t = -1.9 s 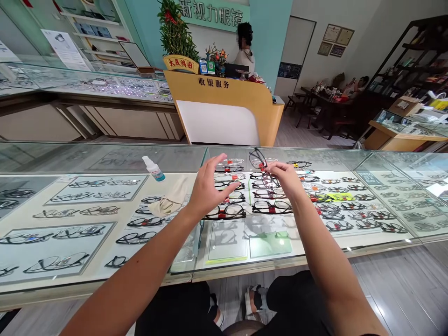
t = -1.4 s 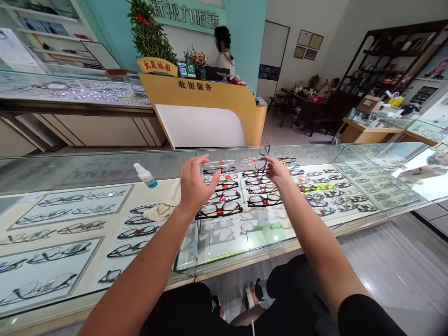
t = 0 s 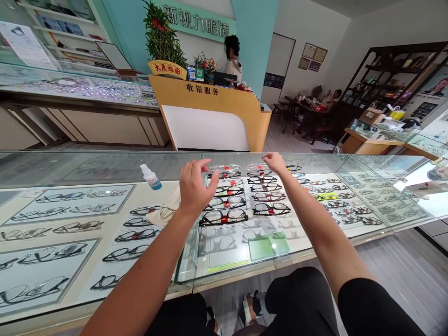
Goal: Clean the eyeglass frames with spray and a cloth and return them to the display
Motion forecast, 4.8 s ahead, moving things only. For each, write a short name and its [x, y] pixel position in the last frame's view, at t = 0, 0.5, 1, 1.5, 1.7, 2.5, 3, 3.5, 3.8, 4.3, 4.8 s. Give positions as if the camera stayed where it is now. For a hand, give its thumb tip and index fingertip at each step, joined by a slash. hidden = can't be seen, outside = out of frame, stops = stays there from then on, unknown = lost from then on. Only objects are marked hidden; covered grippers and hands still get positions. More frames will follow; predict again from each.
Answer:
clear pink-framed eyeglasses: [260, 168] [258, 168] [249, 160] [235, 182] [236, 180] [243, 179] [249, 181] [253, 177] [252, 178] [256, 172] [260, 169]
left hand: [216, 173]/[212, 162] [214, 172]/[211, 163] [225, 174]/[225, 181] [237, 187]/[233, 194] [240, 187]/[237, 191] [243, 186]/[237, 188] [226, 175]/[223, 176] [215, 171]/[212, 166] [244, 193]/[247, 187] [244, 189]/[240, 188] [245, 193]/[244, 192]
right hand: [264, 159]/[262, 159] [260, 165]/[258, 165] [252, 160]/[250, 161] [246, 184]/[237, 182] [249, 182]/[243, 179] [246, 182]/[245, 185] [252, 181]/[254, 185] [257, 176]/[256, 179] [256, 176]/[254, 179] [260, 170]/[258, 174] [264, 171]/[259, 173]

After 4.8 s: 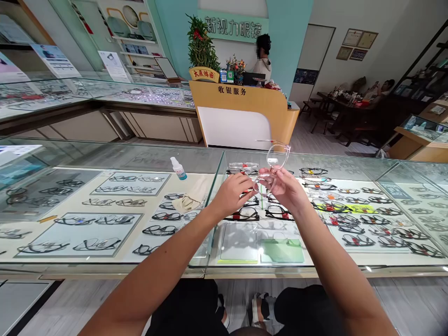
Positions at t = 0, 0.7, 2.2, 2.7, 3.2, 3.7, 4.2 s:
clear pink-framed eyeglasses: [272, 169] [280, 168] [250, 182] [251, 182] [260, 176] stops
small spray bottle of blue cleaner: [178, 169] [177, 169] [232, 183] [234, 184] [237, 185] [177, 162] [178, 167]
left hand: [255, 192]/[255, 191] [192, 162]/[182, 157] [237, 170]/[233, 192] [238, 172]/[235, 193] [241, 176]/[238, 194] [185, 161]/[182, 159] [186, 169]/[182, 165]
right hand: [274, 171]/[270, 172] [283, 168]/[280, 170] [252, 183]/[253, 187] [254, 182]/[255, 186] [261, 175]/[261, 180] stops

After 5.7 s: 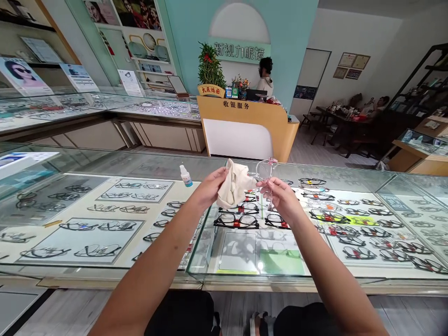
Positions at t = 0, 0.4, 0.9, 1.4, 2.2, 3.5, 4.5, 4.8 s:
clear pink-framed eyeglasses: [265, 182] [257, 187] [252, 189] stops
beige cleaning cloth: [234, 184] [241, 190] [240, 192] [240, 193] [241, 192] [244, 191] [242, 194] [243, 190]
left hand: [232, 170]/[234, 170] [246, 179]/[249, 181] [245, 178]/[247, 187] [247, 180]/[247, 187] [250, 187]/[251, 181] [245, 178]/[249, 185] [245, 178]/[247, 186] [250, 187]/[251, 182]
right hand: [268, 182]/[267, 186] [257, 190]/[256, 195] [255, 194]/[252, 198] [251, 196]/[249, 202] [251, 196]/[253, 203] [256, 192]/[254, 198] [251, 194]/[251, 201] [255, 192]/[253, 199]

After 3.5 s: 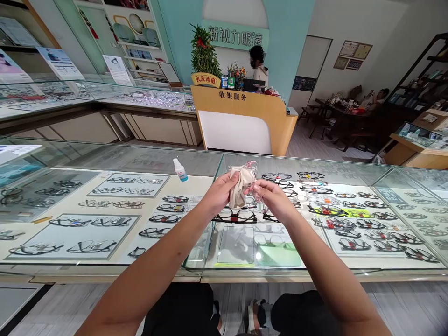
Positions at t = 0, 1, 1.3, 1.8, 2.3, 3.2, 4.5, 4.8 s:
clear pink-framed eyeglasses: [251, 184] [248, 185] [251, 184] [247, 189] [249, 186] [245, 190] [257, 176] [255, 177]
beige cleaning cloth: [241, 186] [238, 189] [240, 184] [235, 192] [239, 185] [234, 193] [245, 200] [246, 200]
left hand: [241, 172]/[246, 179] [242, 172]/[244, 180] [247, 181]/[248, 175] [245, 175]/[241, 183] [249, 184]/[248, 174] [241, 171]/[239, 182] [248, 177]/[254, 188] [251, 180]/[254, 187]
right hand: [253, 186]/[252, 192] [248, 189]/[248, 196] [253, 186]/[250, 193] [246, 191]/[247, 199] [250, 187]/[251, 196] [244, 192]/[245, 200] [262, 177]/[259, 182] [260, 179]/[255, 183]

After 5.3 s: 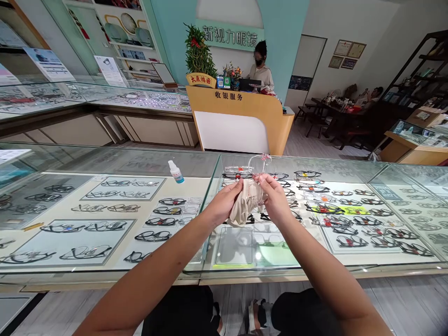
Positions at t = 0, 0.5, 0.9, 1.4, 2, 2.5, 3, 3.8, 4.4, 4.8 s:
beige cleaning cloth: [246, 201] [246, 205] [247, 204] [250, 202] [247, 205] [243, 208] [242, 208] [244, 205] [243, 204] [229, 193]
left hand: [246, 180]/[252, 187] [254, 185]/[254, 193] [259, 197]/[257, 190] [257, 190]/[259, 185] [262, 192]/[257, 185] [250, 183]/[253, 185] [257, 200]/[254, 186] [259, 198]/[250, 189] [255, 187]/[249, 188] [234, 169]/[235, 180]
right hand: [260, 177]/[256, 181] [254, 182]/[253, 186] [257, 178]/[255, 183] [263, 174]/[260, 179] [256, 180]/[256, 187] [257, 181]/[259, 186] [256, 180]/[258, 187] [257, 179]/[256, 186] [254, 181]/[255, 188] [271, 171]/[270, 178]

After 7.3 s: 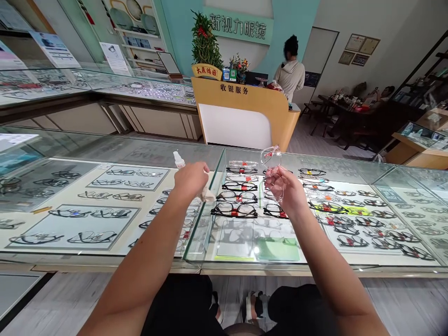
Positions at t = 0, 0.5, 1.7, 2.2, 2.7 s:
clear pink-framed eyeglasses: [271, 169] [259, 175] [251, 166] stops
left hand: [202, 176]/[207, 174] [253, 187]/[242, 154] [244, 171]/[225, 155] [246, 172]/[226, 155] [247, 175]/[225, 155]
right hand: [279, 167]/[274, 174] [267, 177]/[265, 181] [260, 178]/[275, 157] [262, 177]/[277, 155] [260, 177]/[272, 158]

